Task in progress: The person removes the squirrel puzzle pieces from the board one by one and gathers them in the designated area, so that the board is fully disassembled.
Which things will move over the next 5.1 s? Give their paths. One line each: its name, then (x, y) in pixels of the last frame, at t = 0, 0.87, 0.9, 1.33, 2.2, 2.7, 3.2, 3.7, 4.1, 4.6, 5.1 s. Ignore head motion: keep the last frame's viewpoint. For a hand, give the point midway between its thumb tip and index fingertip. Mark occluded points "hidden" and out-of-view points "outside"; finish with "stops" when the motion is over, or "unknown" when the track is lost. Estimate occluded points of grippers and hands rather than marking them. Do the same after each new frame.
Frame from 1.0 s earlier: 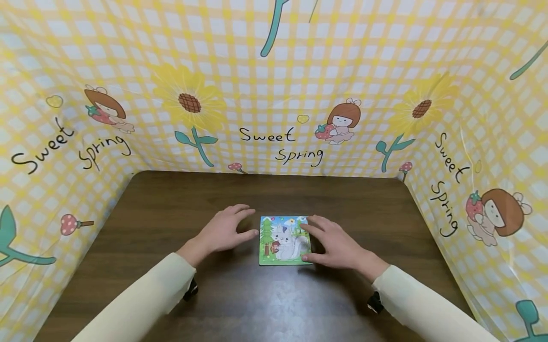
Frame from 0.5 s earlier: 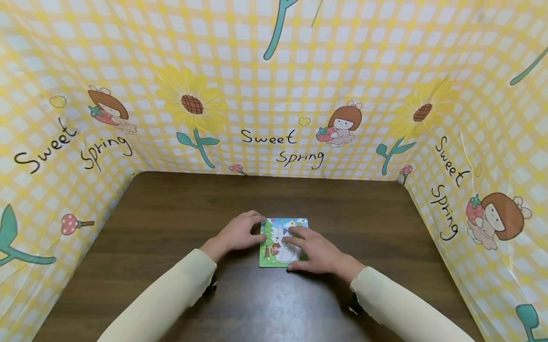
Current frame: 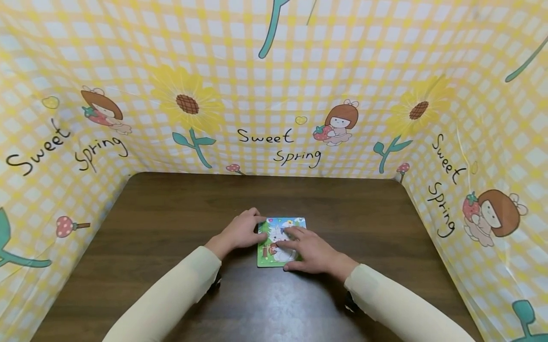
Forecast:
green and blue treetop corner puzzle piece: (270, 229) (269, 229) (269, 229) (269, 228) (222, 219) (197, 219) (192, 221) stops
left hand: (259, 226) (257, 222) (257, 222) (258, 220) (212, 208) (186, 211) (182, 213) (182, 214) (186, 210) (236, 217) (263, 221)

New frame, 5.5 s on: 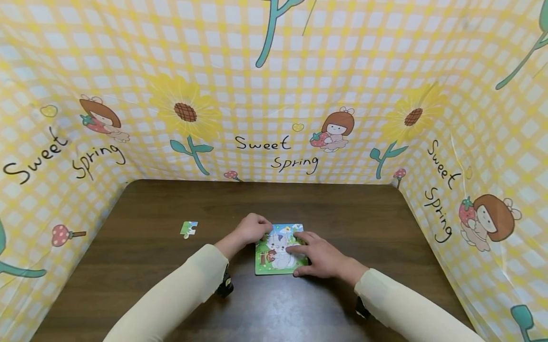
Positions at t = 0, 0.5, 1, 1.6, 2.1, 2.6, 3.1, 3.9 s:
blue sky puzzle piece: (279, 235) (280, 234) (281, 232) (274, 230) (231, 223) (216, 225) stops
left hand: (263, 228) (263, 227) (267, 228) (259, 222) (220, 215) (204, 219) stops

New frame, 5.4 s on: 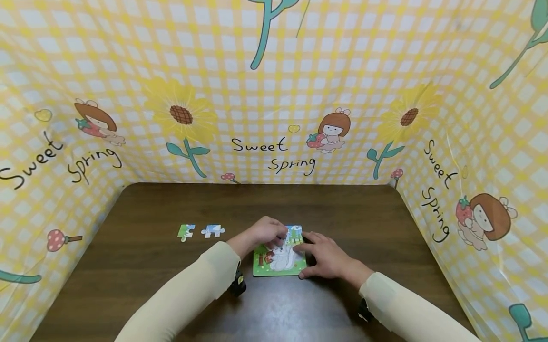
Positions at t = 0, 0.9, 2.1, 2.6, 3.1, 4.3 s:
green and blue corner puzzle piece with bottom tab: (293, 237) (294, 234) (240, 228) stops
left hand: (278, 230) (281, 228) (228, 221) (228, 223) (237, 224) (255, 239)

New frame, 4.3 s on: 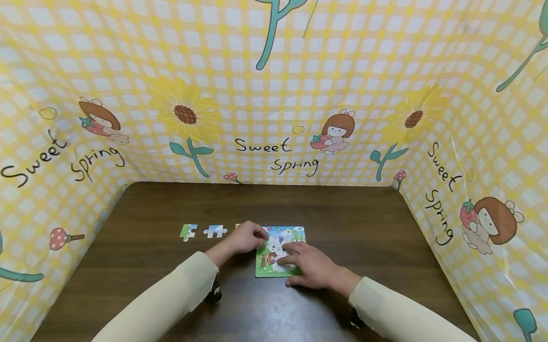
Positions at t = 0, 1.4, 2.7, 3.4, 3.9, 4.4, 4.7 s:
green, brown and white puzzle piece: (268, 253) (269, 249) (269, 248) (246, 245) (192, 251) (185, 256) (184, 257)
left hand: (258, 240) (258, 242) (258, 242) (234, 235) (182, 242) (174, 249) (174, 249)

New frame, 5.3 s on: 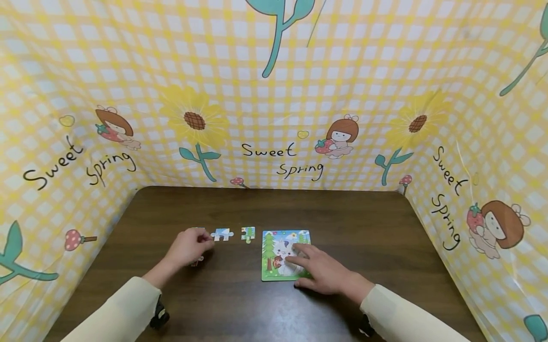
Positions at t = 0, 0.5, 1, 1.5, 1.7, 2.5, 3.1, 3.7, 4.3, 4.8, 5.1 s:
white squirrel face puzzle piece: (286, 253) (286, 253) (286, 253) (286, 253) (286, 253) (286, 251) (277, 250) (226, 260) (221, 258) stops
left hand: (206, 241) (263, 237) (277, 241) (278, 241) (278, 241) (280, 242) (266, 237) (220, 249) (213, 249) (214, 245) (227, 240)
right hand: (281, 269) (291, 270) stops

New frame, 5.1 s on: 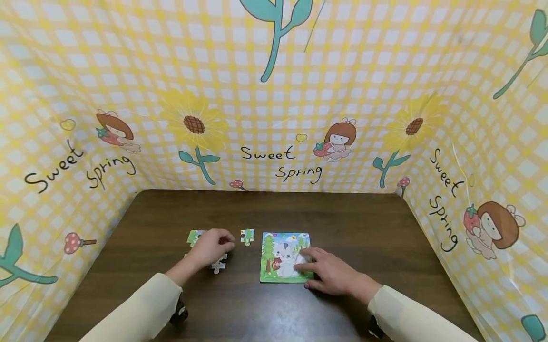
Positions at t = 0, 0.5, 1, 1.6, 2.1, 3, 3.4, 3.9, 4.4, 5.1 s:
white and green squirrel tail puzzle piece: (299, 256) (299, 256) (299, 256) (299, 256) (299, 256) (301, 256) (301, 256) (292, 252) (252, 258) (248, 262)
left hand: (226, 242) (267, 247) (286, 247) (288, 248) (288, 247) (288, 246) (289, 248) (279, 242) (240, 251) (235, 255)
right hand: (289, 274) (296, 265) (299, 262) stops

